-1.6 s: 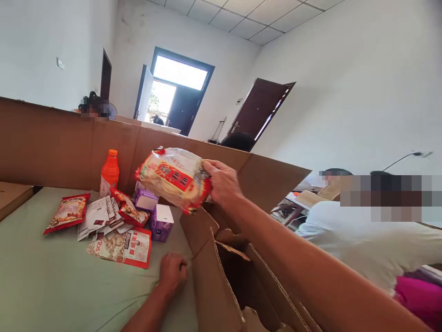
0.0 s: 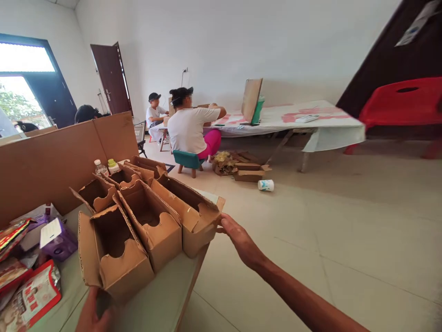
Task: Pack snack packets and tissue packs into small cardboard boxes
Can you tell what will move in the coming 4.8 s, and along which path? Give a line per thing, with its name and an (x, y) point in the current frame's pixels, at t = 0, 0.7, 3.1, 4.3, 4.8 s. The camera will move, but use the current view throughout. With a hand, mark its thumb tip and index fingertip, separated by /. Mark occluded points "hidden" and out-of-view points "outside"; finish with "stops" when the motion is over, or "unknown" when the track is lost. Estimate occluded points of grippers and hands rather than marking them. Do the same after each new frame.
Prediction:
large red and clear rice cracker bag: (12, 236) (12, 236) (12, 236) (17, 261) outside
small cardboard box with taped flaps: (116, 252) (140, 243) outside outside outside
left hand: (109, 300)/(106, 284) (147, 292)/(131, 264) outside outside outside
right hand: (218, 219)/(207, 214) (210, 210)/(205, 206) unknown

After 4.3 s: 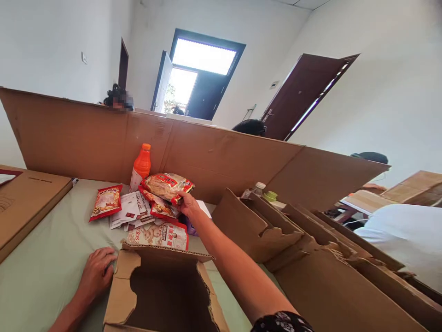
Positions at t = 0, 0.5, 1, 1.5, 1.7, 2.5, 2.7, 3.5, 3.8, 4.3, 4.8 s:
large red and clear rice cracker bag: (168, 186) (213, 190) outside hidden hidden outside (216, 331) (149, 306) (149, 299) (153, 312) (206, 317)
small cardboard box with taped flaps: (164, 293) (164, 293) (164, 293) (164, 293) (164, 293) (179, 330) (179, 327) (181, 321) (180, 313) (178, 311) (173, 300)
left hand: (111, 268)/(119, 260) (98, 251)/(98, 237) outside/(40, 273) unknown
right hand: (176, 185)/(173, 188) (234, 217)/(224, 204) outside unknown

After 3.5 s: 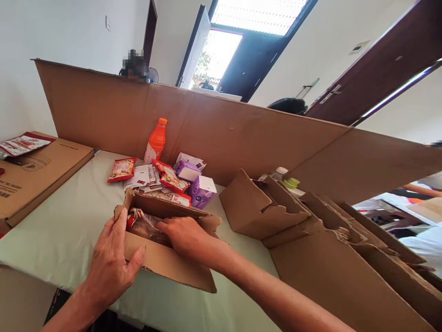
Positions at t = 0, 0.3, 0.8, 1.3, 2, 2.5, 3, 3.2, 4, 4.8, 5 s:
large red and clear rice cracker bag: (146, 226) (147, 224) (148, 225) (181, 221) (181, 221) hidden hidden hidden hidden hidden hidden
small cardboard box with taped flaps: (168, 240) (168, 235) (166, 234) (164, 229) (164, 230) (161, 229) (159, 237) (163, 237) (54, 168) (75, 142) (82, 137)
left hand: (138, 243)/(125, 208) (143, 251)/(133, 212) (129, 248)/(124, 216) (138, 239)/(133, 210) (140, 218)/(139, 196) (140, 218)/(146, 210) (139, 257)/(144, 231) (139, 262)/(148, 234) (46, 177)/(46, 166) (76, 143)/(68, 130) (90, 174)/(88, 160)
right hand: (173, 232)/(166, 235) (168, 231)/(162, 234) (161, 236)/(142, 242) (219, 230)/(203, 230) (212, 211)/(197, 207) (188, 250)/(181, 221) (193, 249)/(179, 228) (193, 251)/(180, 229) (119, 230)/(113, 227) (124, 232)/(118, 230) (122, 231)/(115, 228)

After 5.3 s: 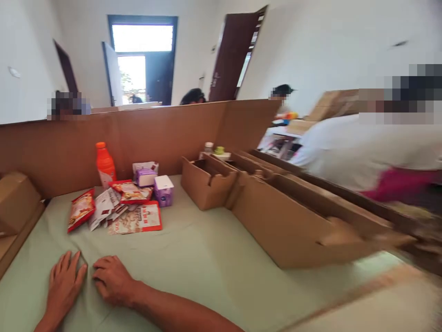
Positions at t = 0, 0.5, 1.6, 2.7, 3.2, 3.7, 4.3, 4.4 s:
small cardboard box with rough edges: (209, 182) (209, 182) (225, 257) (129, 285) (133, 283) (136, 281) (83, 289) (78, 293)
long red snack packet: (131, 191) (131, 191) (131, 191) (131, 191) (127, 195) (181, 235) (192, 240) (192, 240)
left hand: (79, 267)/(78, 256) (121, 281)/(115, 263) (200, 300)/(164, 235) (58, 318)/(74, 289) unknown
right hand: (94, 286)/(90, 284) (169, 189)/(166, 176) (295, 258)/(265, 252) (177, 274)/(173, 287) (131, 208)/(127, 193) (200, 242)/(185, 229) (144, 325)/(137, 277) (139, 330)/(130, 278)

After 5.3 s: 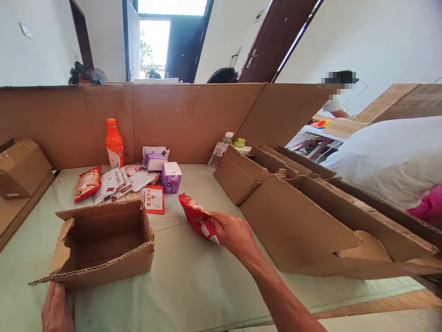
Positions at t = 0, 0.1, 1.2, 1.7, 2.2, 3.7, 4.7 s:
long red snack packet: (200, 219) (203, 215) (199, 207) stops
white and red Three Squirrels pouch: (148, 199) (148, 199) (179, 236) (188, 256) (195, 260) (222, 264) (226, 288)
left hand: (65, 278)/(69, 265) (66, 279)/(69, 269) (64, 277)/(69, 269) (67, 289)/(50, 277) (164, 326)/(165, 306) (194, 277)/(200, 257) (191, 282)/(204, 284)
right hand: (214, 220)/(201, 217) (217, 215)/(204, 211) (198, 243)/(203, 256) (198, 241)/(196, 239) (197, 252)/(196, 241) (242, 278)/(232, 258) (239, 301)/(227, 285)

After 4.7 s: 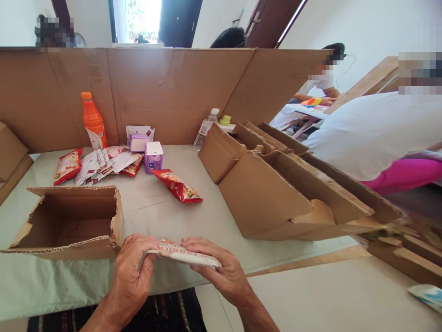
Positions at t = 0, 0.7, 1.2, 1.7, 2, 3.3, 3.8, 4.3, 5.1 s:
small cardboard box with rough edges: (70, 223) (70, 223) (70, 223) (84, 239) (90, 235) (96, 231) (94, 233) (92, 234) (93, 237)
white and red Three Squirrels pouch: (181, 253) (124, 211) (70, 172) (95, 227) (115, 236) (97, 248) stops
flat white snack packet: (122, 161) (122, 161) (122, 161) (122, 161) (122, 161) (122, 161) (123, 167) (133, 184) (125, 190)
left hand: (152, 251)/(163, 251) (106, 302)/(103, 279) (35, 261)/(44, 248) (51, 260)/(56, 258) (61, 276)/(68, 258) (50, 265)/(62, 268) unknown

